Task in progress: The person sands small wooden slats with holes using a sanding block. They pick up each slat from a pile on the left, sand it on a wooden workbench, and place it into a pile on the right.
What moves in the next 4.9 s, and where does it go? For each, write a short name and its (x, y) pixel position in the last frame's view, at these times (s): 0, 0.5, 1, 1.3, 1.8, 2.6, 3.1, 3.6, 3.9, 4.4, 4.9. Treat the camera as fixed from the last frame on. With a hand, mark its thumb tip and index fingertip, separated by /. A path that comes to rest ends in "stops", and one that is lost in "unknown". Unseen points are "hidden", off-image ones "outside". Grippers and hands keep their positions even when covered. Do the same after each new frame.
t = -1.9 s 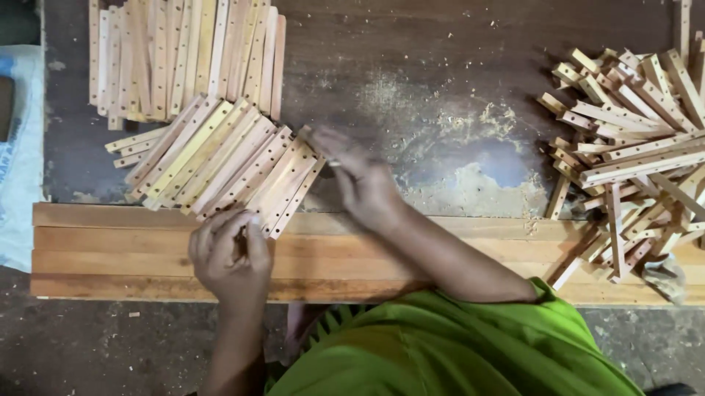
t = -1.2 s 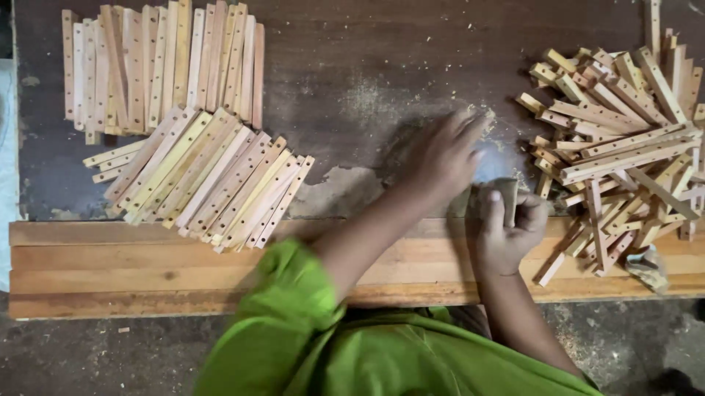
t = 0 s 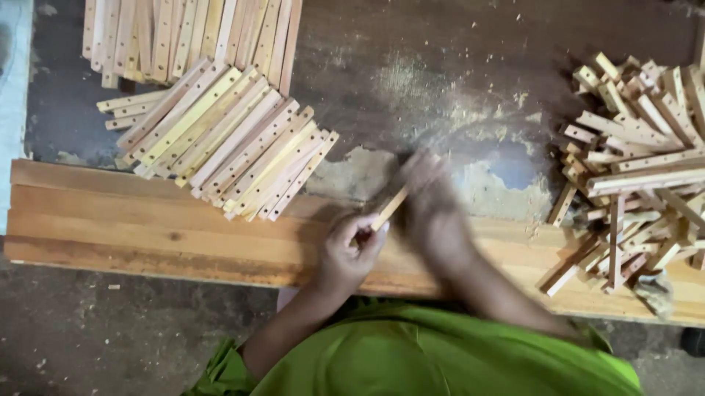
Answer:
grey sanding block: (419, 174) (386, 217) (414, 169) (387, 217) (416, 186) (397, 197) (387, 214) (426, 165) (446, 152) (437, 155) (450, 149)
wooden slat with holes: (394, 202) (407, 182) (401, 193) (412, 189) (404, 208) (412, 197) (413, 192) (403, 198) (414, 198) (408, 201) (411, 194)
left hand: (381, 226)/(374, 217) (383, 222)/(376, 218) (386, 224)/(378, 216) (383, 226)/(376, 219) (383, 228)/(369, 223) (384, 229)/(365, 247) (382, 231)/(362, 250) (381, 224)/(371, 216) (385, 231)/(367, 225) (386, 231)/(369, 224) (387, 218)/(365, 204)
right hand: (396, 240)/(368, 209) (403, 236)/(376, 201) (421, 204)/(396, 166) (405, 237)/(378, 197) (421, 205)/(407, 174) (409, 215)/(393, 180) (405, 230)/(381, 197) (412, 203)/(408, 164) (431, 191)/(426, 151) (426, 193)/(415, 156) (440, 169)/(438, 132)

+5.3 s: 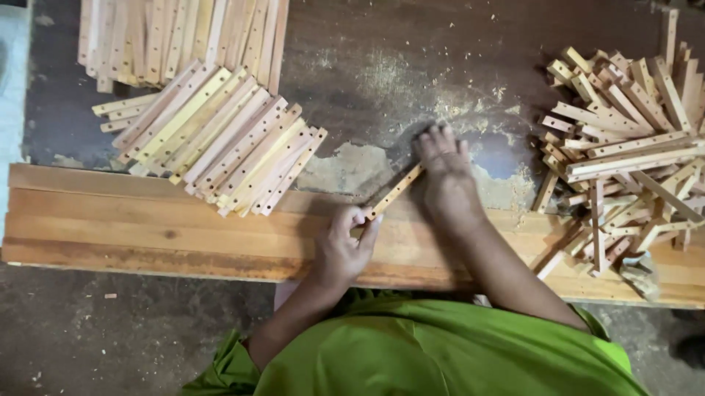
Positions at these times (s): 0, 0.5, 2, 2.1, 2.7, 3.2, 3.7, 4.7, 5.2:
grey sanding block: (434, 146) (423, 138) (518, 199) (516, 195) (427, 150) (381, 200) (382, 195) (389, 191) (420, 154)
wooden slat with holes: (399, 188) (381, 180) hidden hidden hidden hidden hidden hidden hidden
pinkish wooden slat with holes: (588, 116) (588, 116) (556, 119) (494, 131) (386, 188) (402, 176) (403, 174) (401, 182) (398, 189)
left hand: (378, 219)/(360, 223) (359, 215)/(356, 209) (514, 125)/(522, 118) (461, 145)/(470, 134) (375, 219)/(356, 195) (373, 214)/(359, 191) (371, 215)/(360, 194) (368, 224)/(352, 224) (381, 221)/(364, 234)
right hand: (440, 189)/(420, 144) (426, 153)/(414, 120) (520, 200)/(527, 186) (514, 194)/(520, 181) (421, 182)/(411, 154) (399, 213)/(379, 175) (399, 223)/(370, 190) (398, 218)/(375, 184) (416, 192)/(399, 161)

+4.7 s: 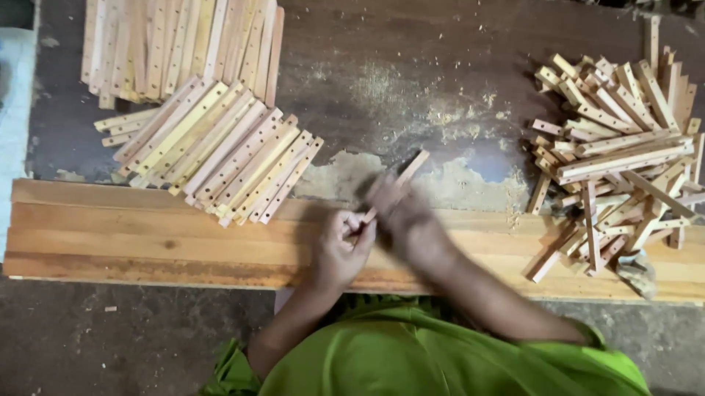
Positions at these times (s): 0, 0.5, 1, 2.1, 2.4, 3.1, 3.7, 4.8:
grey sanding block: (386, 195) (415, 159) (425, 150) (387, 200) (433, 151) (432, 153) (386, 140) (532, 214)
pinkish wooden slat with holes: (397, 185) (394, 192) (394, 187) (402, 187) (394, 188) (401, 189) (301, 167) hidden
left hand: (365, 228)/(350, 228) (378, 224)/(361, 237) (374, 219)/(351, 206) (374, 224)/(358, 233) (374, 219)/(360, 207) (378, 220)/(370, 218) (276, 216)/(268, 212) (547, 161)/(556, 137)
right hand: (395, 221)/(371, 188) (413, 196)/(395, 166) (427, 164)/(412, 135) (399, 217)/(381, 181) (433, 166)/(418, 138) (426, 184)/(412, 157) (383, 145)/(368, 107) (531, 216)/(539, 206)

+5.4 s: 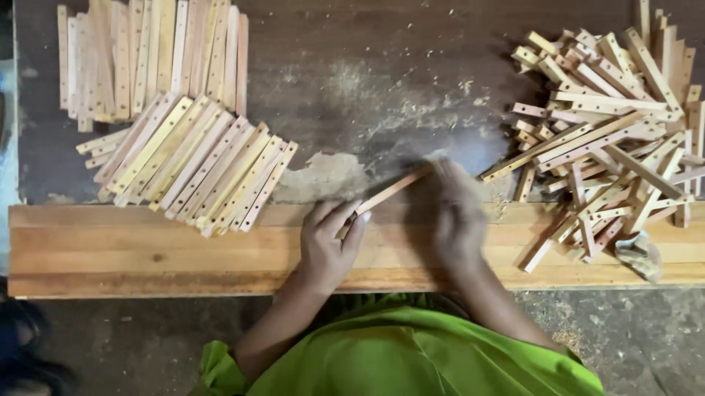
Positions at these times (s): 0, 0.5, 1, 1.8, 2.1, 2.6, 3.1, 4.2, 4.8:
grey sanding block: (443, 171) (369, 208) (381, 197) (370, 207) (398, 174) (368, 206) (403, 174) (431, 152) (431, 152)
left hand: (368, 214)/(365, 200) (360, 221)/(356, 209) (357, 219)/(357, 208) (360, 219)/(358, 216) (360, 220)/(359, 211) (359, 221)/(357, 209) (359, 216)/(349, 200) (371, 221)/(357, 213) (366, 212)/(357, 207)
right hand: (440, 202)/(442, 170) (381, 218)/(363, 182) (395, 207)/(379, 192) (382, 228)/(359, 195) (395, 197)/(387, 166) (385, 221)/(357, 189) (408, 210)/(384, 177) (412, 196)/(408, 150) (435, 170)/(419, 138)

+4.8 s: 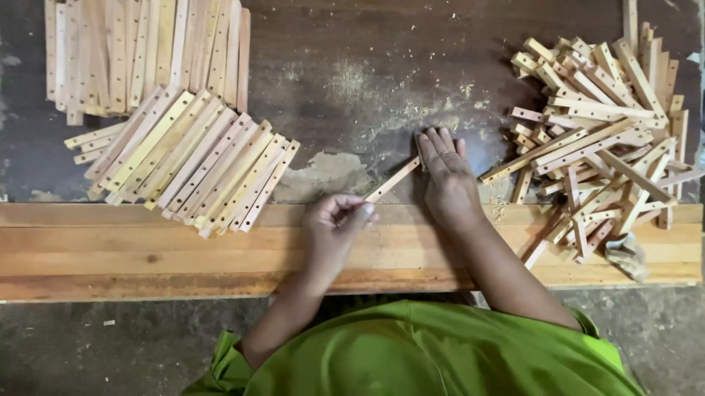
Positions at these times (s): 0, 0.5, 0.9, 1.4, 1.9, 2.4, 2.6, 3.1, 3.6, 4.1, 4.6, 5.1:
grey sanding block: (432, 151) (434, 156) (430, 154) (439, 159) (412, 178) (424, 145) (309, 120) (335, 110) (521, 221) (417, 184) (362, 224) (382, 197)
tan wooden slat with holes: (393, 180) (395, 192) (397, 185) (402, 192) (405, 185) (369, 190) (233, 166) (231, 168) hidden hidden hidden hidden
yellowish wooden slat with holes: (533, 155) (533, 155) (533, 155) (533, 155) (533, 155) (533, 155) (533, 155) (533, 155) (561, 145) (393, 194) (398, 187) (396, 182)
left hand: (369, 211)/(359, 205) (376, 222)/(357, 224) (374, 214)/(353, 200) (377, 218)/(366, 218) (375, 217)/(364, 222) (337, 221)/(332, 220) (218, 221)/(218, 217) (248, 197)/(239, 192) (488, 184)/(492, 170) (365, 221)/(350, 202) stops
right hand: (435, 169)/(420, 137) (424, 188)/(408, 155) (435, 169)/(420, 144) (435, 180)/(421, 149) (414, 195)/(400, 170) (428, 160)/(411, 126) (314, 133)/(286, 102) (334, 124)/(323, 111) (507, 209)/(520, 213) (410, 207)/(396, 185) (382, 231)/(359, 206) (395, 228)/(367, 197)

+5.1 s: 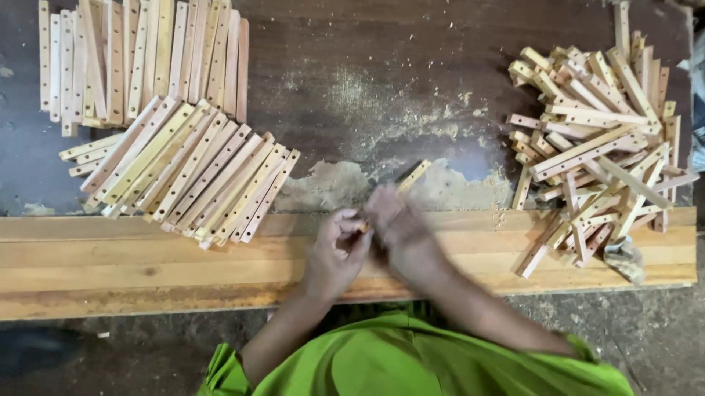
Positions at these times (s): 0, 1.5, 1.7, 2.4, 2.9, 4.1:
grey sanding block: (383, 207) (403, 193) (435, 161) (422, 169) (414, 180) (443, 162)
yellowish wooden slat with holes: (398, 192) (395, 200) (395, 201) (392, 205) (446, 143) (411, 190)
left hand: (368, 233)/(354, 215) (373, 230)/(356, 224) (374, 230)/(353, 224) (377, 229)/(356, 242) (378, 224)/(364, 234) (393, 209)/(365, 192)
right hand: (396, 237)/(369, 207) (412, 227)/(383, 195) (447, 197)/(425, 155) (426, 201)/(405, 165) (427, 198)/(409, 165) (438, 190)/(430, 153)

